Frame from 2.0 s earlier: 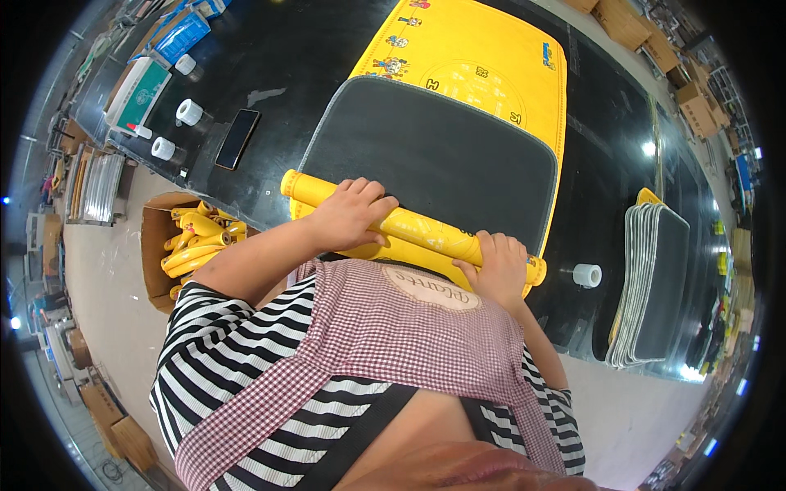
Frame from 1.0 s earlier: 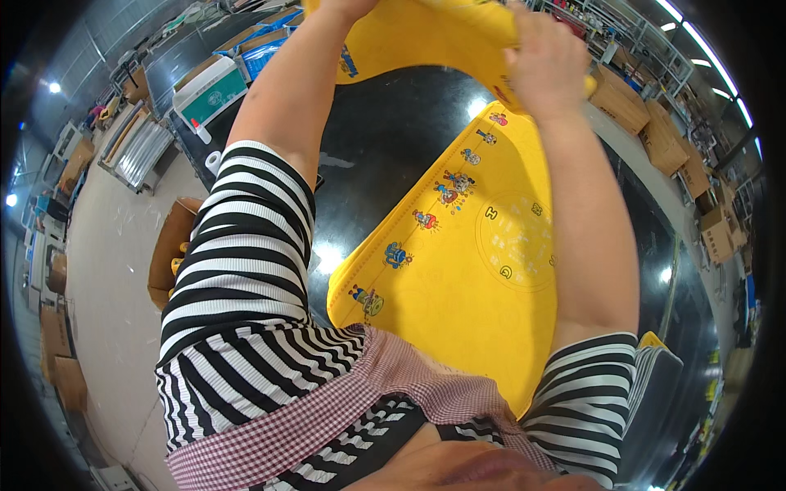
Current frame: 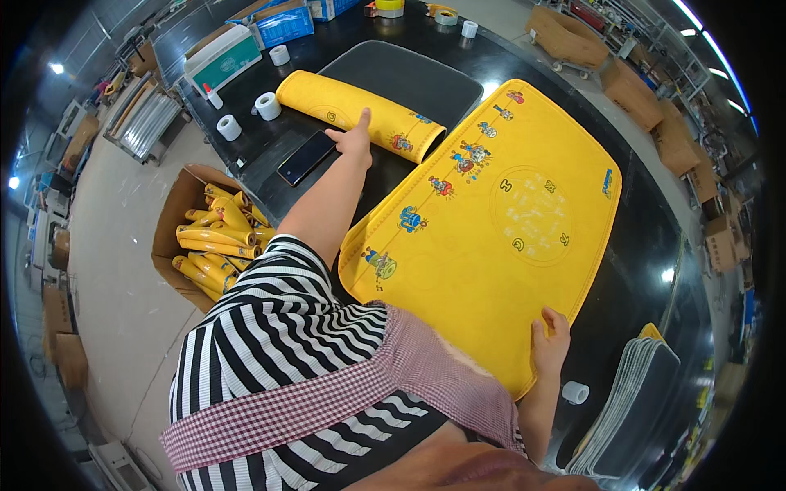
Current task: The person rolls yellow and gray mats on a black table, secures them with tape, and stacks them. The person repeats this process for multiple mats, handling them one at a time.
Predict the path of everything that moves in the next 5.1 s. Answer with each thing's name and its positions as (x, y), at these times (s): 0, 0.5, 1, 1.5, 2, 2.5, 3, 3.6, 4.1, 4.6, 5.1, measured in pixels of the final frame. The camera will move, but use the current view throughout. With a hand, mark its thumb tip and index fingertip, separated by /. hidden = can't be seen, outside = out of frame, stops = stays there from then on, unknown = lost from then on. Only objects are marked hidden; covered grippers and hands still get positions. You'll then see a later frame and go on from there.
yellow cartoon mat with gray backing: (378, 101) (400, 55) (510, 78) (551, 221) (546, 242) (488, 281) (492, 284) (475, 256) (446, 244) (529, 237) (540, 273)
left hand: (367, 110)/(330, 134) (400, 46)/(389, 26) (567, 22)/(596, 11) (472, 236)/(488, 213) (368, 153)/(384, 159) (334, 229)/(348, 231) (335, 233)/(346, 236) (326, 245)/(340, 245) (368, 243)/(359, 239) (557, 279)/(556, 285) (581, 344)/(585, 346)
right hand: (537, 323)/(545, 312) (488, 169)/(482, 158) (592, 128)/(554, 101) (603, 343)/(602, 327) (642, 363)/(637, 342) (593, 385)/(599, 367) (619, 360)/(625, 337) (542, 253)/(548, 218) (477, 257)/(473, 248) (478, 267)/(479, 248) (482, 309)/(486, 285)

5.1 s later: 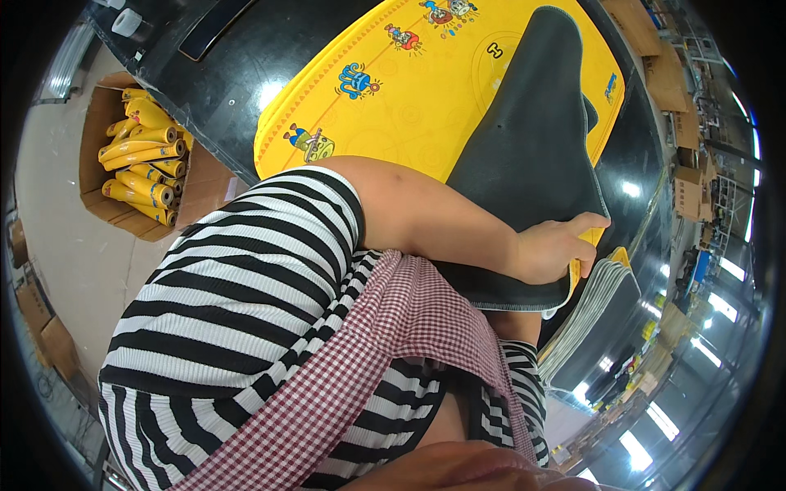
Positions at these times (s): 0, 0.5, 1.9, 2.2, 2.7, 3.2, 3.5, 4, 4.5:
yellow cartoon mat with gray backing: (534, 172) (535, 170) (441, 125) (421, 111) (471, 199) (515, 237) (567, 280) (562, 26) outside
left hand: (569, 269)/(574, 274) (566, 268)/(572, 277) (332, 59)/(313, 62) (286, 79)/(282, 78) (504, 130)/(516, 117) (468, 200)/(459, 191) (510, 223)/(498, 244) (479, 49)/(520, 95) unknown
right hand: (456, 207)/(462, 175) (453, 203)/(461, 171) (509, 192)/(523, 187) (489, 188)/(518, 176) (564, 183)/(549, 148) (566, 315)/(573, 292) (650, 330)/(649, 314) unknown

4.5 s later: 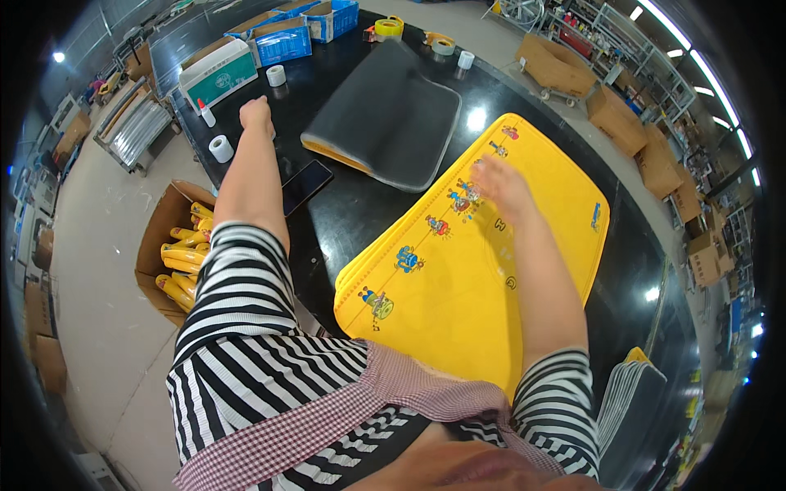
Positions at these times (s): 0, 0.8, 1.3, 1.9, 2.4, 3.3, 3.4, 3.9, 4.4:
yellow cartoon mat with gray backing: (467, 258) (490, 273) (524, 278) (534, 267) (500, 348) (637, 157) (610, 214) (493, 269) (507, 266)
left hand: (235, 95)/(234, 98) (382, 250)/(372, 230) (471, 366)/(512, 327) (488, 408)/(503, 355) (342, 286)/(367, 273) unknown
right hand: (466, 149)/(467, 143) (519, 387)/(537, 379) (518, 293)/(514, 284) (627, 162)/(623, 148) (604, 401)/(600, 379) (734, 232)/(725, 216) (698, 268)/(693, 248) (536, 366)/(555, 350) (550, 385)/(549, 365)

